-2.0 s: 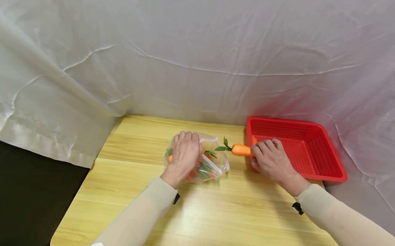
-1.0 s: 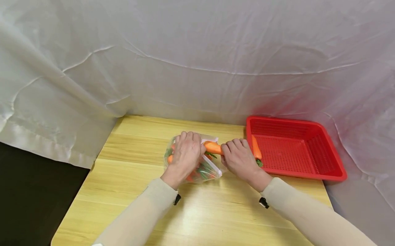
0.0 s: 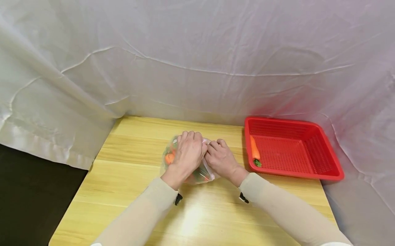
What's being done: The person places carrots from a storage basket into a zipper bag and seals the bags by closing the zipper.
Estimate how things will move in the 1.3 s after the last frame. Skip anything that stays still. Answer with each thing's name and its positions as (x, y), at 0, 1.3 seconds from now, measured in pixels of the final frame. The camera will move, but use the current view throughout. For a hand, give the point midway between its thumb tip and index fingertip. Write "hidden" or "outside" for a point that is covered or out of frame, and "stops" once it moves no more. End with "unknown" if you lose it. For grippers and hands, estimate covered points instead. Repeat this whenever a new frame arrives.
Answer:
left hand: (202, 144) (196, 139)
right hand: (207, 151) (217, 153)

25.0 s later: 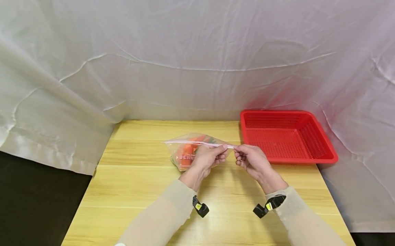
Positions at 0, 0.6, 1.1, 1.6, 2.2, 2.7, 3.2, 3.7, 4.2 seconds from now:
left hand: (228, 148) (219, 146) (212, 145) (203, 144) (197, 144) (189, 143) (180, 143) (171, 143) (169, 143)

